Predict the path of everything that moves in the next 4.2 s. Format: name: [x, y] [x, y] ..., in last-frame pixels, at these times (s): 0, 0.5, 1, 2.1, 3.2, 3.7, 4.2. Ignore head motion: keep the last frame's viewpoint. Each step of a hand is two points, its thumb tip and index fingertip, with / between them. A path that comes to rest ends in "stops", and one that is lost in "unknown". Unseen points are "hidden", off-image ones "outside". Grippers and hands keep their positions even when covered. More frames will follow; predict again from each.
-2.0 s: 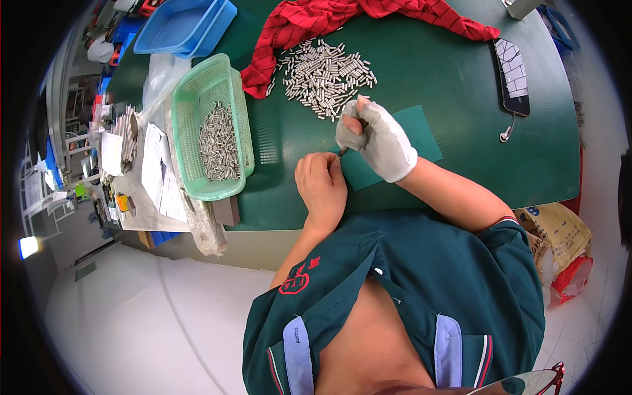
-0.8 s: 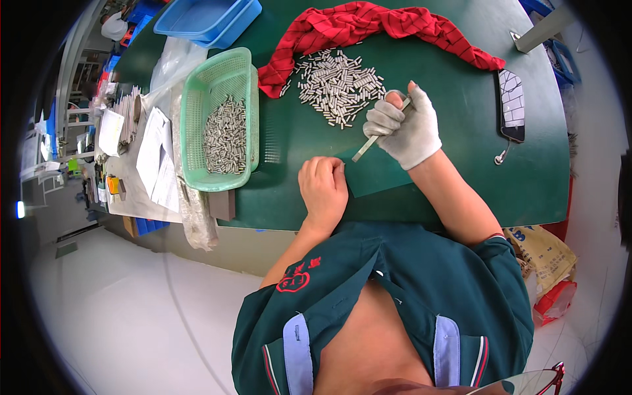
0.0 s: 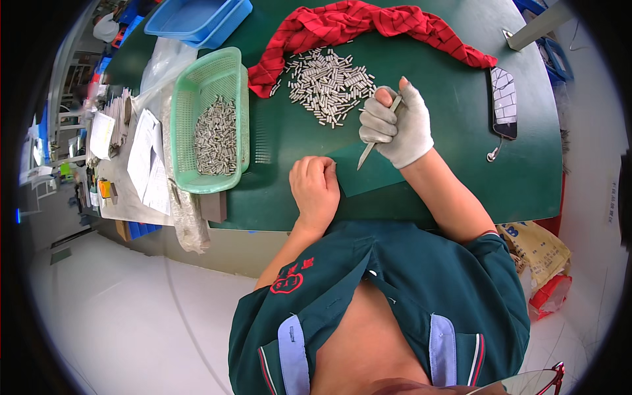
thin metal scraper blade: [378, 133] [357, 146] [347, 149] hidden [349, 158] [348, 158] [361, 149]
right hand: [405, 76]/[395, 105] [363, 108]/[361, 115] [390, 89]/[373, 125] [379, 113]/[369, 146] [372, 104]/[370, 134] [365, 105]/[365, 138] [360, 110]/[361, 146]

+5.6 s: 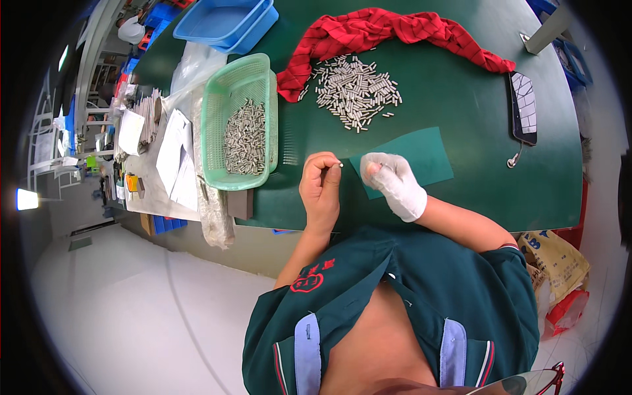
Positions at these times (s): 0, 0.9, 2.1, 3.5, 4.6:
thin metal scraper blade: [375, 168] [371, 187] [379, 178] [389, 166] [410, 150]
small silver metal pin: hidden hidden [341, 113] [349, 149] hidden
left hand: [339, 166]/[336, 162] [335, 162]/[331, 162] [337, 116]/[335, 112] [348, 149]/[347, 148] [364, 167]/[365, 161]
right hand: [367, 160]/[376, 184] [347, 195]/[363, 200] [352, 183]/[369, 194] [389, 162]/[386, 183] [424, 118]/[408, 156]

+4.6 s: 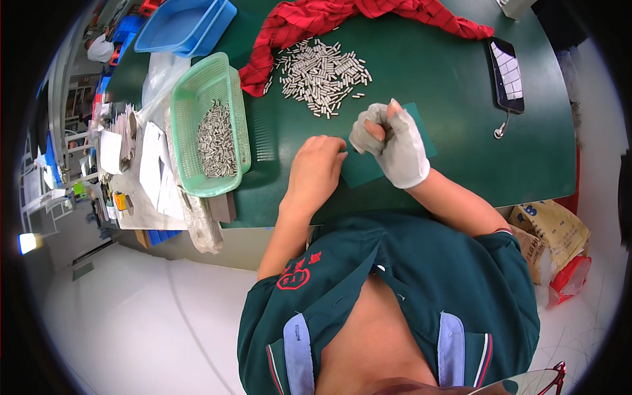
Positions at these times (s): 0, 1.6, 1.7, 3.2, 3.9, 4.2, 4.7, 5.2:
thin metal scraper blade: [383, 131] [350, 147] [349, 148] hidden hidden hidden hidden [359, 145]
small silver metal pin: hidden hidden hidden hidden [316, 115] [318, 129] [327, 139] [334, 146]
left hand: [340, 153]/[340, 147] [335, 160]/[336, 156] [335, 160]/[336, 157] [233, 156]/[228, 153] [315, 120]/[313, 113] [315, 126]/[315, 122] [322, 142]/[320, 134] [341, 163]/[339, 152]
right hand: [394, 95]/[383, 137] [374, 95]/[369, 130] [374, 96]/[368, 132] [383, 127]/[371, 151] [387, 103]/[378, 140] [379, 111]/[375, 143] [382, 106]/[377, 141] [389, 95]/[384, 130]

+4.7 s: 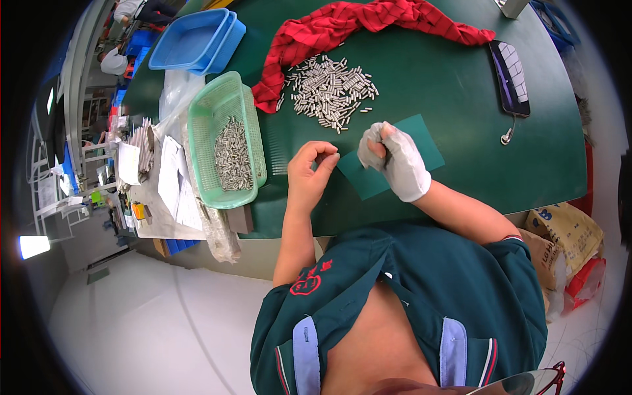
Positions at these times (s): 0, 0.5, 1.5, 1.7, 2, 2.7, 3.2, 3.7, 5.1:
thin metal scraper blade: hidden [367, 159] [363, 166] [362, 167] hidden hidden hidden [368, 176] [370, 171]
small silver metal pin: [338, 153] [344, 160] [357, 174] [357, 175] [345, 174] [312, 172] hidden hidden hidden
small silver metal pin: hidden hidden hidden hidden hidden hidden hidden [343, 129] [334, 153]
left hand: [333, 156]/[331, 149] [353, 176]/[350, 165] [351, 176]/[348, 175] [352, 178]/[349, 177] [353, 177]/[350, 176] [312, 174]/[306, 171] [246, 158]/[242, 156] [337, 138]/[337, 130] [329, 154]/[330, 148]
right hand: [387, 120]/[385, 154] [393, 108]/[391, 143] [387, 110]/[383, 148] [383, 117]/[380, 153] [376, 131]/[376, 163] [370, 178]/[372, 186] [360, 181]/[363, 189] [356, 183]/[358, 189] [361, 175]/[363, 186]

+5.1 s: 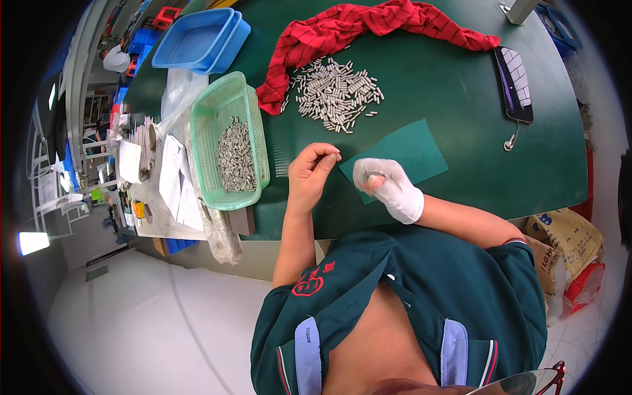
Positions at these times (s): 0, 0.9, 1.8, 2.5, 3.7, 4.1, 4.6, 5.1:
small silver metal pin: [339, 156] [358, 174] hidden hidden [281, 169] hidden hidden hidden
small silver metal pin: hidden hidden hidden hidden hidden hidden [352, 126] [341, 147]
left hand: [334, 157]/[335, 151] [354, 178]/[352, 171] unknown
right hand: [367, 179]/[368, 190] [398, 112]/[391, 150] [390, 114]/[385, 150] [386, 125]/[384, 161] [387, 158]/[383, 174] [380, 168]/[376, 182] [368, 179]/[367, 188] [368, 181]/[368, 189]

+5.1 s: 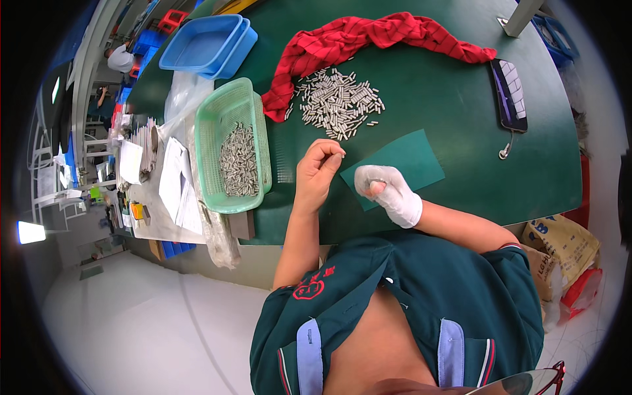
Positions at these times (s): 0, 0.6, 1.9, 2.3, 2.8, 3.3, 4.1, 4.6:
small silver metal pin: [343, 155] [350, 165] [360, 184] hidden hidden hidden [279, 174] hidden
left hand: [340, 156]/[341, 154] [344, 169]/[345, 166] [355, 185]/[354, 182] [355, 183]/[354, 180] [366, 185]/[364, 181] [366, 179]/[365, 177] [277, 178]/[274, 176] [256, 165]/[253, 161]
right hand: [369, 187]/[368, 196] [398, 133]/[388, 167] [392, 127]/[388, 160] [392, 126]/[386, 162] [400, 143]/[395, 172] [399, 154]/[395, 175] unknown

